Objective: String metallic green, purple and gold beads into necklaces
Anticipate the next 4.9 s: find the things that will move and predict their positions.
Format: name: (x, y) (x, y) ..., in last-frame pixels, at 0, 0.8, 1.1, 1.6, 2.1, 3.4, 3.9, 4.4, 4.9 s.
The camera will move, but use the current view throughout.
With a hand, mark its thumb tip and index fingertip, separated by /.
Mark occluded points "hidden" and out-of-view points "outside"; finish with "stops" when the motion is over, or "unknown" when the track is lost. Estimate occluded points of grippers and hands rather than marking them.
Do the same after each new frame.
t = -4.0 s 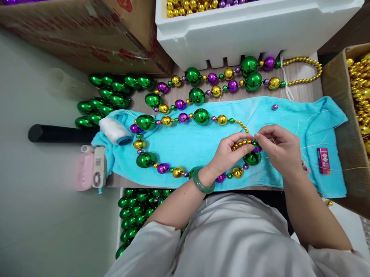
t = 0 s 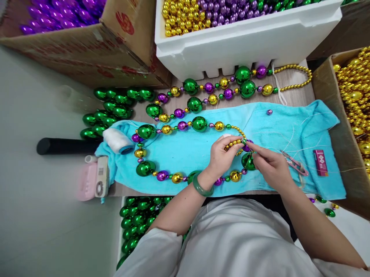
long thin metal beading needle: (252, 149) (253, 151) (258, 153) (268, 147) (326, 135) (262, 144) (260, 157) (268, 157) (271, 157)
left hand: (242, 144)/(245, 139) (242, 143)/(244, 137) (242, 144)/(244, 137) (244, 146)/(247, 140) (242, 145)/(245, 139) (249, 154)/(251, 148) (246, 149)/(249, 143) (244, 150)/(250, 143) (245, 151)/(252, 146)
right hand: (254, 157)/(245, 144) (257, 160)/(246, 147) (259, 159)/(249, 146) (265, 148)/(257, 133) (311, 130)/(324, 113) (255, 146)/(251, 149) (258, 156)/(255, 153) (267, 158)/(258, 154) (273, 157)/(264, 158)

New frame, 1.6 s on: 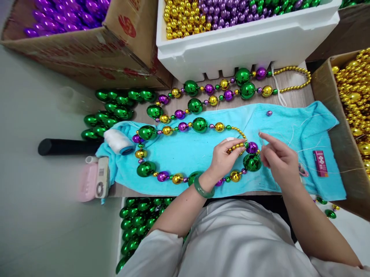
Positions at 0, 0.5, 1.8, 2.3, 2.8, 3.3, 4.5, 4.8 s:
long thin metal beading needle: (268, 148) (325, 136) (262, 145) (260, 158) (269, 158) (271, 158) (294, 138) (294, 138)
left hand: (244, 147)/(247, 141) (243, 146)/(245, 139) (250, 155)/(251, 149) (246, 150)/(249, 144) (244, 151)/(250, 144) (245, 152)/(253, 147) (245, 148)/(247, 144) (242, 148)/(244, 144)
right hand: (265, 149)/(258, 134) (311, 131)/(324, 114) (255, 147)/(251, 150) (258, 157)/(255, 153) (267, 159)/(259, 155) (273, 158)/(264, 159) (274, 152)/(265, 142) (343, 132)/(346, 117)

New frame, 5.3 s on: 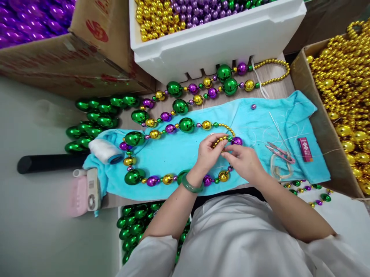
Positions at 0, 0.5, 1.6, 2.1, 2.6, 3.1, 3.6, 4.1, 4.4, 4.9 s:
left hand: (228, 141)/(229, 136) (228, 144)/(229, 140) (231, 150)/(232, 153) (231, 144)/(232, 147) (220, 140)/(220, 144) (212, 138)/(214, 144) (220, 141)/(221, 145) (226, 142)/(222, 147) (221, 139)/(219, 144) (216, 141)/(215, 145)
right hand: (222, 154)/(221, 154) (327, 102)/outside (240, 141)/(243, 143) (257, 122)/(259, 129) (252, 119)/(254, 123) (251, 123)/(254, 126) (254, 118)/(257, 122) (244, 123)/(249, 125) (246, 124)/(249, 126) (245, 128)/(247, 131)

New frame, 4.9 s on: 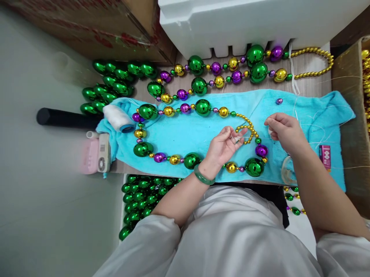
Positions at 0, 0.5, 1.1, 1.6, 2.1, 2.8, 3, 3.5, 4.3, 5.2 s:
left hand: (232, 129)/(230, 133) (235, 126)/(233, 131) (247, 130)/(242, 139) (247, 132)/(242, 140) (256, 148)/(255, 153) (235, 124)/(230, 133) (237, 127)/(233, 134) (240, 129)/(236, 138) (240, 131)/(237, 141) (229, 125)/(227, 133)
right hand: (266, 122)/(267, 124) (253, 133)/(253, 129) (248, 136)/(247, 136) (254, 133)/(251, 130) (252, 136)/(251, 140) (252, 133)/(250, 132) (251, 133)/(247, 132) (255, 132)/(253, 130) (249, 138)/(247, 136) (265, 133)/(262, 129)

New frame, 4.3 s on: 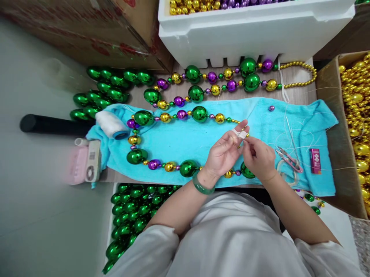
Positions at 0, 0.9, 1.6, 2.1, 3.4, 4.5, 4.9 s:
left hand: (236, 137)/(233, 147) (225, 132)/(224, 139) (255, 143)/(254, 149) (250, 149)/(254, 153) (249, 144)/(246, 150) (244, 124)/(244, 130) (254, 134)/(251, 139)
right hand: (245, 144)/(243, 142) (260, 139)/(257, 135) (267, 144)/(260, 144) (266, 147)/(259, 144) (268, 139)/(261, 137) (261, 141)/(257, 139) (265, 137)/(260, 139)

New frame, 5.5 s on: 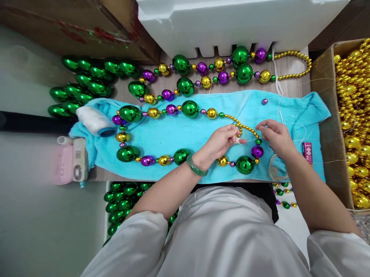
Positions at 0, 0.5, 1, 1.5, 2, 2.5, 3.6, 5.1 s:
left hand: (239, 130)/(238, 133) (244, 140)/(242, 145) (251, 146)/(249, 148) (251, 145)/(251, 151) (254, 147)/(258, 150) (254, 148)/(256, 147) (256, 145)/(256, 147) (253, 141)/(256, 142)
right hand: (259, 128)/(256, 130) (254, 132)/(252, 135) (258, 136)/(251, 133) (262, 142)/(256, 136) (254, 142)/(254, 142) (261, 148)/(252, 141) (267, 141)/(268, 144) (336, 108)/(329, 101)

